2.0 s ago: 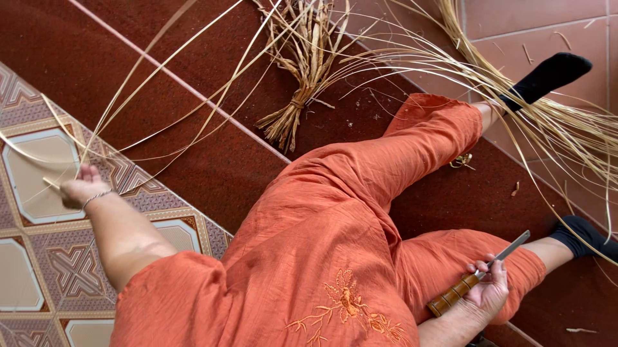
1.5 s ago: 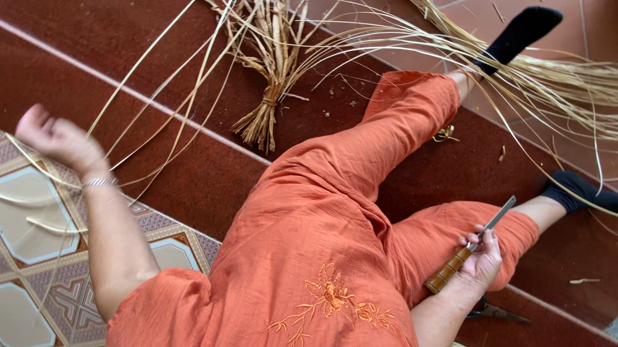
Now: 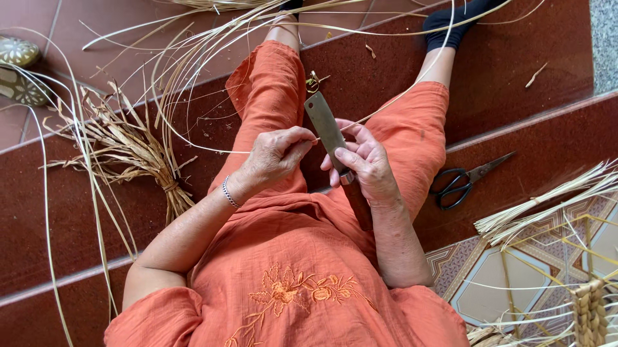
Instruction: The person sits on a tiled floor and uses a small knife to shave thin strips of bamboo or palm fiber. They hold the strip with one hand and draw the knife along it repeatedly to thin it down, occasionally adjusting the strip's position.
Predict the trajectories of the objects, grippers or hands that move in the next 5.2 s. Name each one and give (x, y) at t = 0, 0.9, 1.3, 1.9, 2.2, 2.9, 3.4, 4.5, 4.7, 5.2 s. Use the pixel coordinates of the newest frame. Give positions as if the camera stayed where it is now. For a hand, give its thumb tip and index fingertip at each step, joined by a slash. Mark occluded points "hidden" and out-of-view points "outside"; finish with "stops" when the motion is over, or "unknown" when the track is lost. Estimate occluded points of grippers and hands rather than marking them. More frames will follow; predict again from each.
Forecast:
small knife with wooden handle: (340, 161) (357, 159) (364, 155) (325, 167) (339, 162) (349, 153) (362, 140) (324, 163) (328, 159) (344, 150)
long thin bamboo strip: (323, 138) (327, 152) (323, 150) (315, 151) (314, 153) (313, 152) (314, 150) (307, 156) stops
left hand: (314, 143)/(316, 136) (289, 162)/(290, 160) (258, 163)/(259, 166) (302, 161)/(301, 155) (286, 167)/(285, 164) (261, 177)/(261, 173) (246, 180)/(248, 176) (292, 165)/(288, 162) (286, 169)/(283, 165) (263, 175)/(264, 171)
right hand: (339, 149)/(336, 125) (361, 149)/(363, 138) (369, 144)/(370, 134) (328, 156)/(328, 146) (343, 150)/(345, 141) (353, 143)/(355, 135) (364, 131)/(365, 124) (325, 152)/(325, 144) (331, 147)/(331, 139) (345, 139)/(348, 131)

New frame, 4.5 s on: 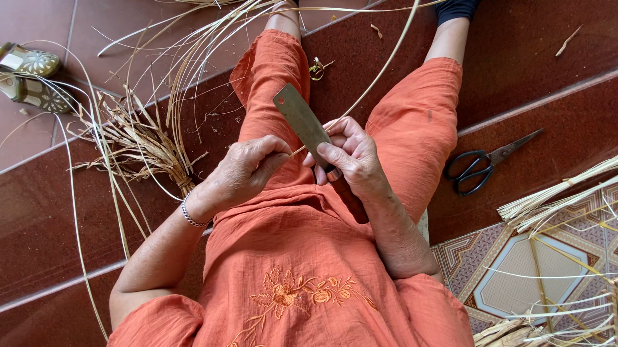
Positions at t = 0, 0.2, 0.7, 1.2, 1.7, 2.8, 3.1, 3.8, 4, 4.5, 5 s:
small knife with wooden handle: (323, 154) (327, 149) (343, 139) (357, 131) (324, 149) (345, 141) (360, 130) (342, 133) (331, 148) (368, 134) (376, 132)
long thin bamboo strip: (304, 147) (304, 147) (306, 143) (307, 140) (306, 147) (308, 150) (311, 146) (310, 137) (312, 144) (324, 145) (328, 143)
left hand: (288, 159)/(285, 155) (283, 162)/(279, 159) (260, 170)/(261, 166) (254, 166)/(254, 163) (299, 163)/(301, 151) (268, 179)/(269, 172) (254, 184)/(255, 177) (278, 174)/(281, 159) (296, 160)/(297, 152) (282, 173)/(283, 169) (275, 176)/(276, 170)
right hand: (323, 143)/(323, 134) (329, 137)/(329, 128) (344, 128)/(346, 119) (359, 120)/(359, 105) (325, 139)/(329, 123) (347, 128)/(348, 121) (364, 118)/(364, 111) (343, 121)/(345, 116) (333, 136)/(335, 128) (372, 124)/(373, 116) (382, 122)/(385, 116)

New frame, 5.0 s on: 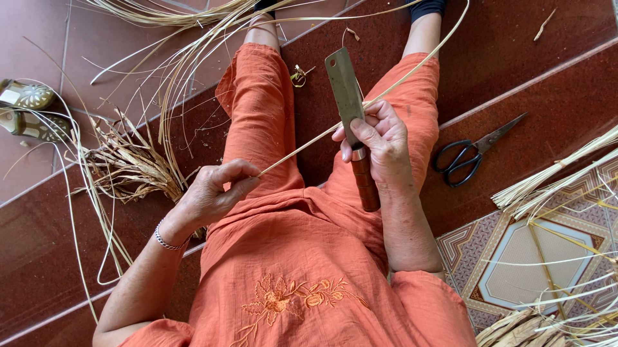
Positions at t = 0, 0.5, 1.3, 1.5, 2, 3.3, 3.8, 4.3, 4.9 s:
small knife with wooden handle: (352, 130) (349, 142) (357, 151) (377, 136) (423, 132) (342, 161) (360, 147) (344, 164) (376, 143)
long thin bamboo strip: (307, 145) (313, 144) (319, 130) (326, 139) (330, 130) (309, 164) (313, 162) (308, 167) (316, 163)
left hand: (259, 182)/(260, 176) (287, 172)/(291, 167) (282, 169)/(283, 163) (282, 178)/(283, 173) (283, 176)/(284, 172) (282, 191)/(285, 184) (268, 201)/(272, 196) (267, 200)/(271, 195) (251, 209)/(255, 204)
right hand: (357, 120)/(359, 114) (352, 130)/(358, 86) (362, 133)/(359, 112) (378, 116)/(386, 99) (427, 114)/(435, 85) (343, 147)/(341, 138) (361, 133)/(360, 125) (345, 152)/(343, 142) (381, 130)/(383, 124)

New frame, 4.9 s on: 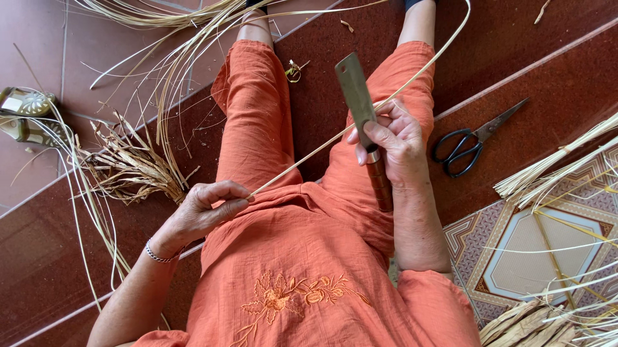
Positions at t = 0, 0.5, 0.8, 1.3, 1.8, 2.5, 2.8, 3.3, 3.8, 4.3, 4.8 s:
small knife with wooden handle: (367, 135) (341, 147) (335, 158) (341, 158) (348, 165) (411, 133) (339, 163) (327, 186) (327, 176) (337, 168) (359, 150)
long thin bamboo strip: (307, 157) (306, 159) (310, 160) (311, 151) (310, 148) (314, 143) (305, 162) (309, 169) (306, 169) (306, 169) (311, 164)
left hand: (245, 205)/(250, 201) (281, 189)/(288, 179) (296, 174)/(297, 173) (288, 174)/(290, 172) (286, 172)/(284, 167) (274, 181)/(274, 177) (281, 186)/(283, 177) (299, 179)/(299, 171) (299, 183)/(298, 175) (290, 187)/(290, 180) (278, 196)/(278, 188)
right hand: (371, 121)/(373, 115) (343, 135)/(346, 129) (337, 148)/(336, 140) (342, 145)/(341, 129) (347, 149)/(341, 135) (423, 105)/(411, 82) (336, 147)/(334, 136) (321, 169)/(317, 159) (326, 163)/(323, 156) (335, 154)/(333, 147) (360, 135)/(361, 128)

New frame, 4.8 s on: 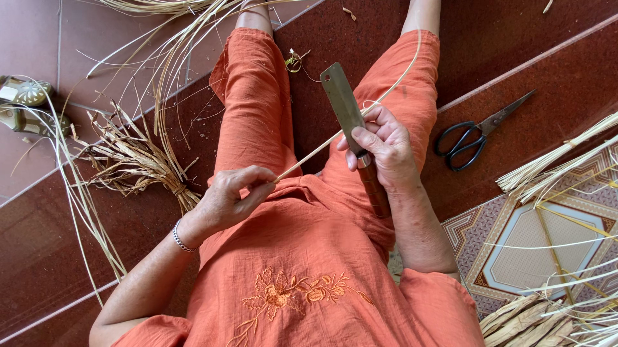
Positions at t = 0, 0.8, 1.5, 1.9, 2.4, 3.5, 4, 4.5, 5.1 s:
small knife with wooden handle: (357, 142) (335, 161) (372, 138) (338, 153) (336, 166) (374, 143) (403, 124) (393, 136) (342, 146)
long thin bamboo strip: (309, 156) (305, 163) (304, 168) (307, 163) (301, 167) (298, 178) (302, 178) (283, 165) (293, 170)
left hand: (275, 188)/(276, 180) (288, 181)/(289, 174) (261, 202)/(263, 195) (298, 186)/(302, 172) (288, 184)/(290, 172) (265, 207)/(268, 195) (264, 208)/(267, 197) (279, 177)/(286, 167) (267, 200)/(285, 216)
right hand: (358, 127)/(359, 120) (336, 149)/(335, 142) (374, 126)/(376, 119) (339, 141)/(339, 132) (336, 153)/(335, 144) (377, 131)/(378, 124) (407, 110)/(413, 101) (394, 120)/(385, 99) (343, 132)/(335, 111)

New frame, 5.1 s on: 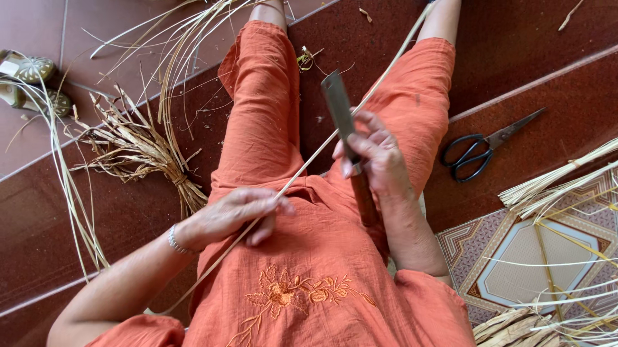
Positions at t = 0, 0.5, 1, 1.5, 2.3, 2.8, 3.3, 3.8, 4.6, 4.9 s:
small knife with wooden handle: (351, 149) (464, 85) (399, 128) (356, 150) (445, 122) (421, 134) (438, 126) (515, 112) (468, 111) (362, 166)
long thin bamboo strip: (301, 171) (337, 129) (332, 120) (322, 131) (365, 111) (376, 123) (369, 110) (362, 95) (344, 109) (319, 126)
left hand: (273, 199)/(290, 215) (243, 180)/(259, 185) (304, 136)/(303, 142) (303, 143)/(302, 139) (288, 157)/(289, 135) (353, 121)/(349, 123) (301, 116)/(300, 90) (227, 138)/(220, 129) (235, 157)/(235, 159) (295, 137)/(293, 137)
right hand: (354, 136)/(347, 114) (492, 56)/(502, 28) (402, 98)/(396, 70) (350, 128)/(348, 112) (454, 91)/(465, 67) (428, 127)/(436, 99) (448, 103)/(457, 83) (541, 67)/(545, 56) (482, 74)/(489, 52) (357, 139)/(350, 120)

